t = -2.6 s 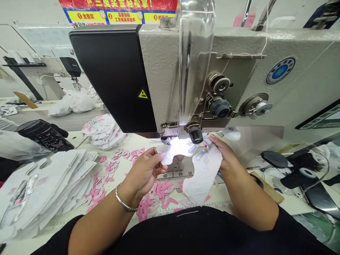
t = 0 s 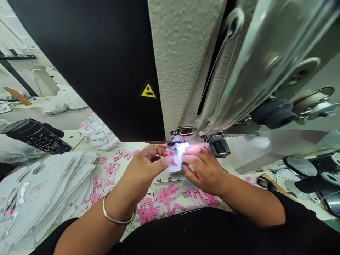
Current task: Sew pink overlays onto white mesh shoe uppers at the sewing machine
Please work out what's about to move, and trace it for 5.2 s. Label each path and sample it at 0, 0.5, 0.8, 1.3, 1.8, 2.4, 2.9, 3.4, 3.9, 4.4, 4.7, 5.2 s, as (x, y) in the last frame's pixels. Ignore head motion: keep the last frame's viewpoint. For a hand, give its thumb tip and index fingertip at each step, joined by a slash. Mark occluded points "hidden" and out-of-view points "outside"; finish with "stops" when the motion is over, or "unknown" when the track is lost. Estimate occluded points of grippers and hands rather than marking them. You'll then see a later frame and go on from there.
white mesh shoe upper: (178, 159) (177, 160) (177, 161) (177, 161) (177, 161) (178, 160) (179, 160) (180, 159) (181, 158) (181, 157) (180, 155) (179, 152)
pink overlay: (172, 159) (175, 156) (175, 158) (175, 158) (176, 158) (177, 158) (177, 157) (179, 154) (180, 152) (180, 151) (179, 149) (178, 148)
left hand: (173, 156)/(168, 157) (176, 157)/(170, 158) (176, 157)/(169, 160) (176, 157)/(168, 161) (175, 157)/(169, 161) (177, 158)/(170, 160) (177, 157)/(171, 156) (179, 154)/(174, 151) (180, 153)/(174, 149) (180, 153)/(172, 150) stops
right hand: (185, 165)/(181, 160) (184, 166)/(182, 163) (185, 165)/(182, 164) (184, 167)/(180, 164) (186, 167)/(179, 167) (189, 168)/(179, 170) (188, 166)/(181, 170) unknown

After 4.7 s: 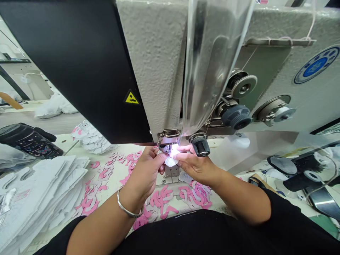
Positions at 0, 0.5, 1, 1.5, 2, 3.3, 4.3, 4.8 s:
white mesh shoe upper: (172, 157) (172, 155) (184, 151) (181, 152) (183, 151) (189, 155) (189, 155) (176, 158)
pink overlay: hidden hidden hidden hidden hidden (168, 193) (168, 190) (168, 161)
left hand: (168, 154)/(161, 155) (169, 155)/(163, 153) (166, 154)/(162, 155) (161, 151)/(158, 152) (167, 179)/(163, 177) (168, 191)/(163, 195) (174, 189)/(168, 191) (167, 157)/(164, 160)
right hand: (179, 162)/(172, 160) (179, 162)/(171, 157) (176, 171)/(170, 159) (180, 165)/(172, 159) (181, 163)/(174, 158) (188, 188)/(188, 186) (173, 196)/(172, 193) (180, 173)/(174, 163)

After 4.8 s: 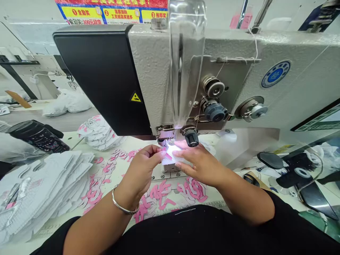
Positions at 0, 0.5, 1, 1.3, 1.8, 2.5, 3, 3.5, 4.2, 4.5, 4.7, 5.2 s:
left hand: (166, 151)/(163, 154) (166, 153)/(161, 156) (167, 153)/(163, 156) (167, 154)/(164, 156) (168, 153)/(162, 150) (170, 151)/(167, 147) stops
right hand: (177, 166)/(172, 157) (176, 167)/(176, 158) (179, 167)/(175, 159) (178, 165)/(171, 159) (179, 165)/(170, 158) (181, 163)/(173, 157) (181, 162)/(173, 157) (182, 161)/(174, 155) (181, 161)/(173, 154) (179, 164)/(171, 154) stops

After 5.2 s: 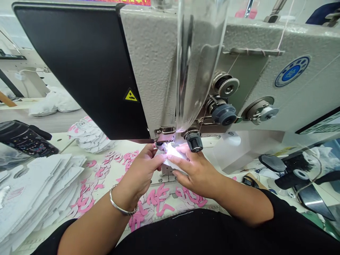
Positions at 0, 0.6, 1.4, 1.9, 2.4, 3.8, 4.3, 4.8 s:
white mesh shoe upper: (173, 156) (175, 154) (176, 150) (169, 166) (172, 164) (172, 160) stops
pink overlay: hidden hidden hidden (154, 173) (155, 174) (153, 153) stops
pink overlay: hidden hidden hidden hidden hidden hidden (97, 171) (103, 164)
left hand: (169, 154)/(165, 150) (166, 152)/(161, 153) (166, 147)/(161, 152) (150, 157)/(155, 155) unknown
right hand: (176, 170)/(168, 156) (174, 169)/(170, 156) (183, 161)/(171, 152) (178, 176)/(166, 175) (179, 185)/(168, 180) (180, 164)/(174, 161) stops

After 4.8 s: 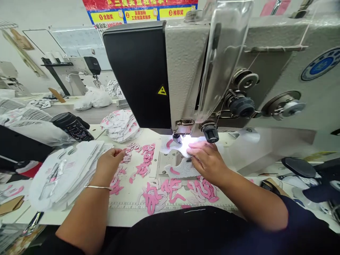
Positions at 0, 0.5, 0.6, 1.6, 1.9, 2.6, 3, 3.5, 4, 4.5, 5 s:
pink overlay: (174, 171) (174, 171) (174, 171) (174, 171) (174, 171) (174, 171) (174, 171) (174, 171) (174, 171) (185, 180) (189, 175)
pink overlay: (126, 151) (129, 153) (137, 149) (176, 151) (177, 152) (181, 153) (182, 153) (182, 153) (183, 153) (184, 150) (185, 146)
left hand: (128, 151)/(124, 154) (132, 153)/(129, 155) (137, 148)/(135, 150) (176, 147)/(173, 147) (177, 149)/(173, 151) (181, 150)/(177, 152) (181, 149)/(175, 152) (180, 147)/(174, 151) (182, 148)/(175, 145) (185, 147)/(183, 145) (184, 144)/(180, 144)
right hand: (195, 155)/(187, 152) (195, 155)/(187, 152) (195, 155)/(186, 152) (193, 160)/(188, 160) (193, 159)/(189, 159) (192, 160)/(186, 158) (193, 160)/(183, 156) (193, 159)/(183, 155) (194, 159)/(184, 155) (198, 155)/(188, 154) (196, 150)/(187, 150)

